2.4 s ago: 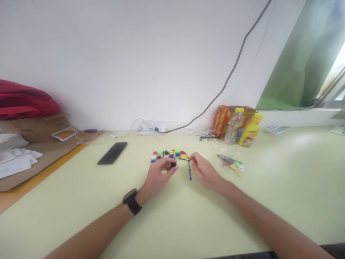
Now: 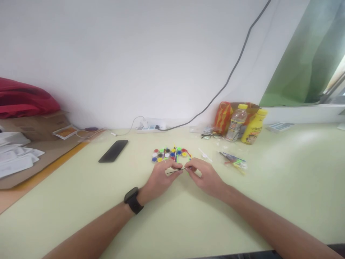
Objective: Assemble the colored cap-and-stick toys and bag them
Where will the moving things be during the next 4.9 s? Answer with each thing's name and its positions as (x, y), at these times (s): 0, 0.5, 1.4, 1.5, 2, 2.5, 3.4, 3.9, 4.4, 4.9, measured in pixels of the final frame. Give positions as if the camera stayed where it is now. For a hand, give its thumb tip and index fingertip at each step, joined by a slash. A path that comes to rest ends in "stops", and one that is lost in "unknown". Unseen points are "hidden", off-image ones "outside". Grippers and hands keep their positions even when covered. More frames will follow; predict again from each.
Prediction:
black round cap: (178, 168) (185, 173) (184, 165) (183, 165) (182, 164) (184, 165) (180, 164) (184, 167) (201, 149) (200, 155)
black plastic stick: (177, 170) (185, 179) (185, 165) (183, 165) (183, 166) (185, 167) (183, 164) (185, 165) (201, 146) (200, 153)
left hand: (182, 171)/(182, 169) (187, 178)/(189, 174) (183, 169)/(183, 162) (183, 168)/(184, 161) (181, 166)/(181, 163) (183, 168)/(183, 164) (181, 165)/(180, 162) (183, 169)/(183, 165) (182, 170)/(183, 163) (181, 173)/(183, 164)
right hand: (189, 169)/(185, 171) (187, 166)/(185, 168) (188, 161)/(188, 169) (188, 162)/(185, 159) (192, 156)/(197, 173) (185, 166)/(185, 168) (190, 166)/(199, 181) (186, 170)/(187, 173) (204, 153)/(205, 155) (196, 165)/(196, 166)

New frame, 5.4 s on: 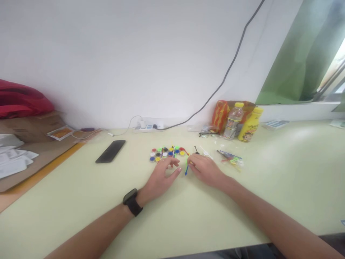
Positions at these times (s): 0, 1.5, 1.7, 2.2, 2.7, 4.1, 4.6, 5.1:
blue plastic stick: (187, 168) hidden hidden (176, 169) (180, 176) (173, 170) (180, 166) (184, 167)
blue round cap: (165, 154) hidden hidden hidden hidden (177, 168) (176, 166) (181, 168)
left hand: (179, 169)/(180, 163) (166, 161)/(164, 167) (168, 163)/(165, 169) (168, 174)/(161, 177) (174, 176)/(169, 184) (183, 171)/(182, 169) (180, 169)/(177, 169) (181, 171)/(182, 170)
right hand: (192, 164)/(190, 167) (186, 172)/(186, 174) (187, 172)/(185, 172) (184, 176)/(177, 170) (182, 179)/(184, 180) (185, 170)/(180, 167) (185, 168)/(183, 167) (186, 163)/(185, 163)

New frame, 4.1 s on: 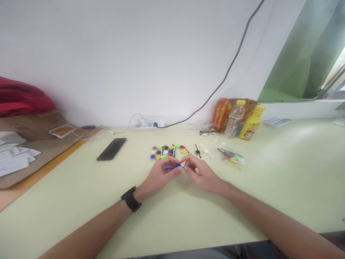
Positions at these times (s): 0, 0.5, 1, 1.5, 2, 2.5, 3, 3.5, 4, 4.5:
blue plastic stick: (174, 168) (180, 164) (184, 165) (181, 164) (183, 166) (192, 154) (204, 150) (206, 152) stops
blue round cap: (178, 165) (176, 163) (181, 166) (180, 163) (182, 166) (189, 154) (206, 153) stops
green plastic stick: hidden hidden hidden hidden hidden (188, 164) (188, 164) (187, 170) (183, 175) (189, 165)
left hand: (183, 168)/(183, 167) (181, 167)/(177, 166) (182, 169)/(182, 168) (181, 165)/(178, 164) (182, 168)/(180, 166) (184, 176)/(184, 160) (188, 191)/(196, 177) (187, 185)/(191, 185) (183, 179)/(188, 176) (179, 171)/(182, 173)
right hand: (186, 168)/(181, 165) (186, 165)/(183, 165) (187, 161)/(185, 160) (189, 161)/(186, 147) (184, 160)/(190, 172) (190, 153)/(193, 158) (204, 153)/(206, 153) (190, 169)/(190, 173) (192, 168)/(191, 172) (189, 164)/(188, 165)

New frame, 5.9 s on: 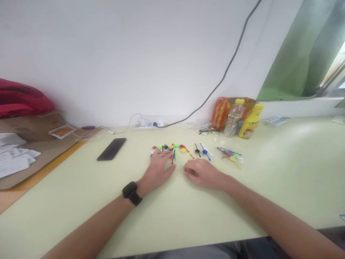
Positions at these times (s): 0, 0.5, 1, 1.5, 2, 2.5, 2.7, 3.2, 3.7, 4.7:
left hand: (174, 164)/(175, 155) (174, 165)/(176, 155) (175, 165)/(176, 154) (176, 165)/(176, 155) (174, 163)/(175, 153) (173, 162)/(173, 153) (172, 162)/(172, 154) (172, 161)/(170, 153) (173, 162)/(173, 157) (174, 162)/(174, 163)

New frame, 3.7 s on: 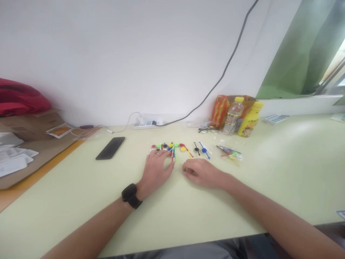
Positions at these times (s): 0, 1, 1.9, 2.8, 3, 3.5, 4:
left hand: (172, 161)/(172, 156) (173, 161)/(173, 162) (173, 162)/(174, 162) (174, 164)/(175, 164) (175, 165)/(176, 164) (176, 167)/(177, 167) (177, 167)/(178, 167)

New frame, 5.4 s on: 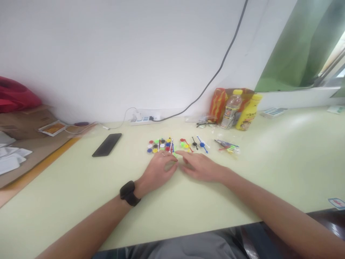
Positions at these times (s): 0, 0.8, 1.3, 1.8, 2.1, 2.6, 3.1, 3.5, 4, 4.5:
green plastic stick: hidden (184, 158) (181, 160) (178, 161) (183, 165) (182, 164) (185, 165) (184, 166) (184, 166) (180, 161)
green round cap: (177, 155) hidden hidden (173, 159) (173, 163) (174, 163) (175, 163) (175, 165) (176, 165) hidden
right hand: (185, 169)/(176, 157) (185, 160)/(184, 162) (184, 161)/(187, 163) (183, 164)/(186, 166) (184, 167)/(188, 170) (184, 168)/(187, 170) (183, 168)/(188, 171) (183, 169)/(186, 171) (184, 168)/(186, 170) (184, 162)/(186, 167)

